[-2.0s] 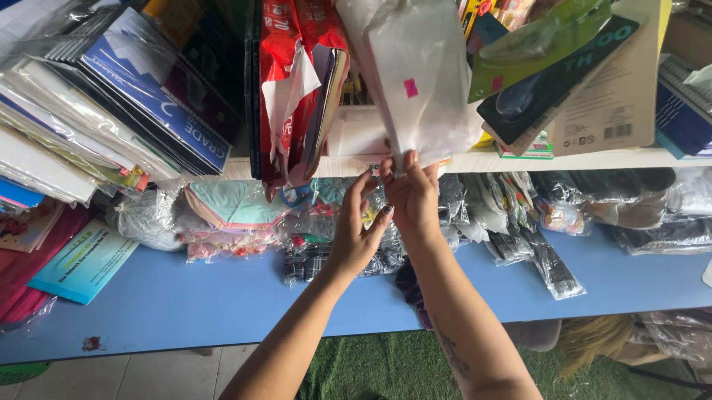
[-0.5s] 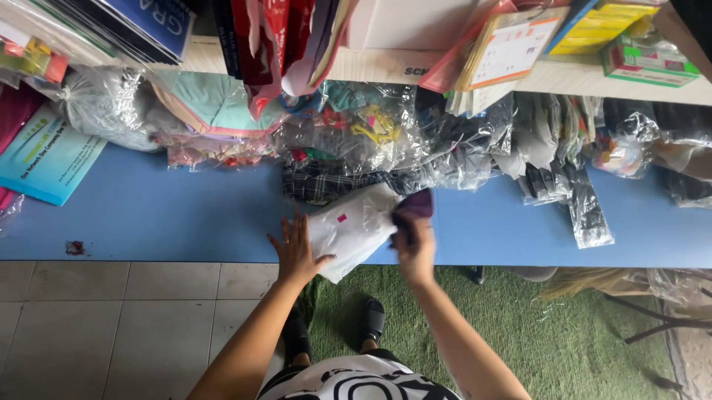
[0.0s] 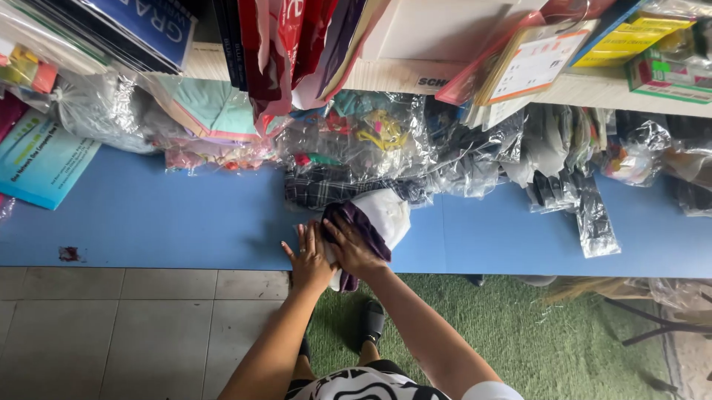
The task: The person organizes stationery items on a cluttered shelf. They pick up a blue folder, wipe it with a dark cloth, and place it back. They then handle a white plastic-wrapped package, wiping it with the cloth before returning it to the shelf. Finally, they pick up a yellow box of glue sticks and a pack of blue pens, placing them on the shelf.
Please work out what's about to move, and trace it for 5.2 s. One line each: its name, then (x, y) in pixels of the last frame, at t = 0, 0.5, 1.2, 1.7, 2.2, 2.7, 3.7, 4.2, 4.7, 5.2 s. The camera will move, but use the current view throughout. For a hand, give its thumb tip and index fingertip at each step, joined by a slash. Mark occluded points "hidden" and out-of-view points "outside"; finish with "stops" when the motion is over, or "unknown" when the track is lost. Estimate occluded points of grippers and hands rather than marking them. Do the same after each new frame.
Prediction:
small white plastic-wrapped packet with pink sticker: (380, 216) (365, 231) (361, 236) (377, 229) (405, 256) (396, 269) (354, 266) (350, 295) (339, 227) (314, 223)
dark purple cloth: (358, 231) (434, 235) (456, 268) (505, 305) (462, 311) (428, 289) (417, 269) (376, 348) (426, 305) (443, 269)
left hand: (340, 261)/(317, 224) (347, 266)/(316, 223) (426, 272)/(422, 251) (352, 211)/(349, 211) (376, 220)/(369, 217) (375, 271)/(369, 262) (425, 186)/(363, 207) (294, 294)/(283, 236) (271, 323)/(292, 209) (293, 236)/(300, 207)
right hand: (331, 244)/(326, 219) (429, 230)/(426, 216) (489, 259)/(466, 242) (527, 293)/(506, 273) (436, 300)/(436, 244) (413, 280)/(419, 257) (381, 249)/(386, 221) (390, 272)/(351, 272) (425, 222)/(402, 213) (387, 331)/(387, 288)

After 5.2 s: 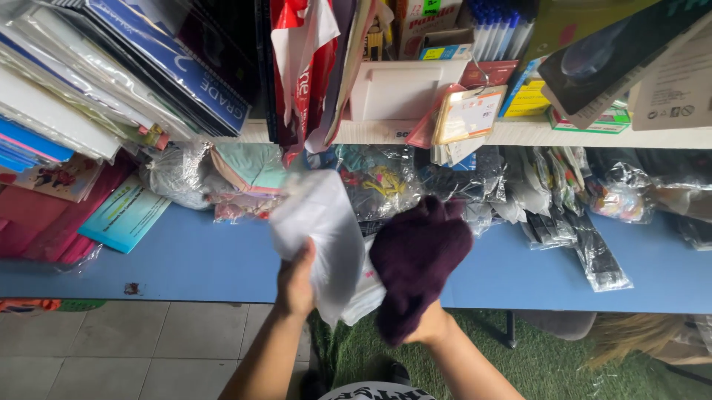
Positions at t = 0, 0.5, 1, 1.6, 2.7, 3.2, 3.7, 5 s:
small white plastic-wrapped packet with pink sticker: (323, 239) (364, 316) (360, 262) (377, 241) (502, 264) stops
long white plastic-wrapped packet: (365, 294) (365, 294) (365, 294) (365, 294) (383, 268) (376, 277) (404, 253) (335, 210)
dark purple cloth: (417, 261) (380, 228) (412, 247) (417, 303) (345, 277) (437, 252) (366, 255) (420, 236)
left hand: (306, 249)/(313, 230) (362, 276)/(368, 250) (349, 259)/(343, 230) (357, 235)/(350, 220) (341, 305)/(318, 289) (351, 303)/(340, 297) (366, 283)/(364, 278) (273, 275)/(262, 263)
right hand: (383, 327)/(383, 291) (357, 265)/(359, 235) (395, 261)/(405, 228) (424, 285)/(425, 269) (334, 303)/(331, 283) (418, 263)/(418, 240) (359, 284)/(357, 260) (392, 176)/(386, 153)

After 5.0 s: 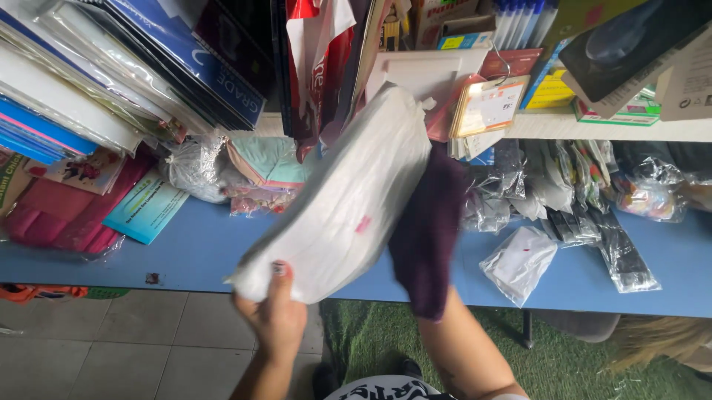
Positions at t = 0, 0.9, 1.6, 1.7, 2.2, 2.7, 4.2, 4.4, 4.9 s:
long white plastic-wrapped packet: (339, 206) (336, 238) (358, 261) (360, 256) (362, 268) (334, 220) (346, 225) (343, 221) (356, 312)
dark purple cloth: (429, 231) (398, 275) (390, 226) (395, 227) (398, 229) (395, 249) (424, 297) (420, 302) (397, 234)
left hand: (279, 269)/(268, 257) (312, 219)/(306, 174) (356, 269)/(362, 241) (356, 269)/(361, 243) (362, 268)/(366, 241) (321, 219)/(312, 195) (299, 202)/(344, 178) (320, 208)/(355, 201) (336, 276)/(349, 269)
right hand: (401, 168)/(394, 144) (393, 260)/(390, 234) (391, 217)/(385, 216) (405, 201)/(398, 212) (391, 226)/(383, 210) (368, 227)/(380, 192) (397, 284)/(397, 261) (379, 314)/(381, 275) (352, 244)/(350, 210)

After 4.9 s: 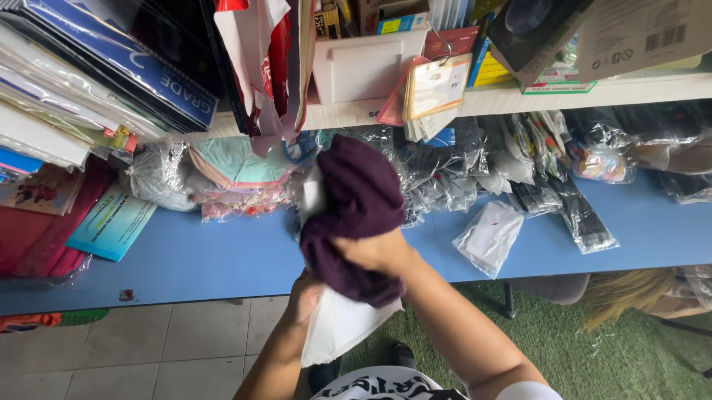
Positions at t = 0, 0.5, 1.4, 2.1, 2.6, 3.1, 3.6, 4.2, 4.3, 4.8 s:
small white plastic-wrapped packet with pink sticker: (488, 237) (488, 237) (488, 237) (487, 240) (485, 235) (489, 226) (439, 241) (387, 244) (400, 244) (454, 237)
long white plastic-wrapped packet: (339, 306) (346, 289) (421, 254) (388, 249) (380, 253) (378, 255) (388, 246) (399, 183) (408, 173) (453, 153)
dark purple cloth: (356, 217) (391, 214) (402, 237) stops
left hand: (318, 272)/(331, 264) (319, 285)/(329, 284) (396, 242)/(380, 214) (376, 266)/(365, 245) (370, 266)/(356, 245) (365, 264)/(354, 248) (375, 257)/(374, 244) (384, 265)/(367, 229) (393, 268)/(377, 228) (403, 240)/(402, 197)
right hand: (324, 235)/(320, 202) (384, 185)/(382, 187) (446, 244)/(417, 245) (488, 260)/(533, 274) (492, 253)/(501, 261) (491, 230)/(490, 236) (457, 256)/(458, 238) (435, 279)/(456, 246) (430, 283)/(448, 251) (459, 268)/(472, 235)

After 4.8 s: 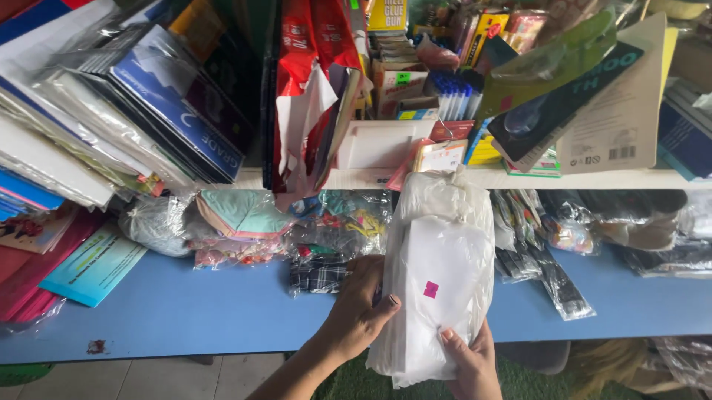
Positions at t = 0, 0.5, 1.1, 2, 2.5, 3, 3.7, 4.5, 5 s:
small white plastic-wrapped packet with pink sticker: (443, 298) (436, 300) (419, 310) (455, 335) (462, 342) (452, 342) (452, 340) (439, 357) (417, 345)
long white plastic-wrapped packet: (439, 222) (442, 236) (427, 247) (460, 288) (470, 299) (461, 297) (461, 295) (449, 316) (424, 303)
torn red paper ream pack: (314, 102) (314, 102) (314, 102) (309, 81) (317, 99) (312, 79) (289, 81) hidden hidden
left hand: (398, 299)/(396, 258) (407, 299)/(386, 249) (401, 299)/(371, 247) (366, 101)/(294, 63) (391, 108)/(374, 85) (347, 91)/(272, 62) (303, 94)/(225, 53) unknown
right hand: (445, 329)/(456, 298) (441, 336)/(454, 308) (426, 347)/(442, 314) (454, 367)/(476, 344) (462, 374)/(479, 355) (451, 369)/(466, 352) (452, 370)/(468, 351) (438, 380)/(458, 358) (425, 369)/(436, 344)

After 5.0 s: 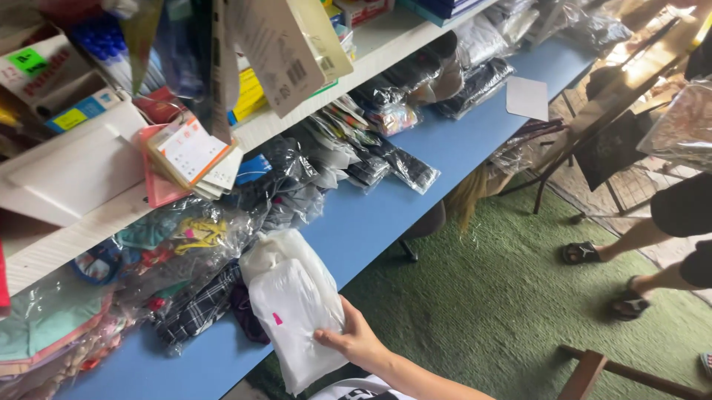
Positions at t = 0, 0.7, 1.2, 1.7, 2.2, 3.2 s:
small white plastic-wrapped packet with pink sticker: (296, 320) (213, 288) outside outside outside hidden
long white plastic-wrapped packet: (287, 272) (130, 225) outside outside outside hidden
dark purple cloth: (248, 313) (248, 313) (248, 313) (248, 313) (248, 313) (261, 301)
right hand: (316, 333)/(319, 299) (264, 283)/(251, 240) outside outside outside (278, 314)/(265, 301)

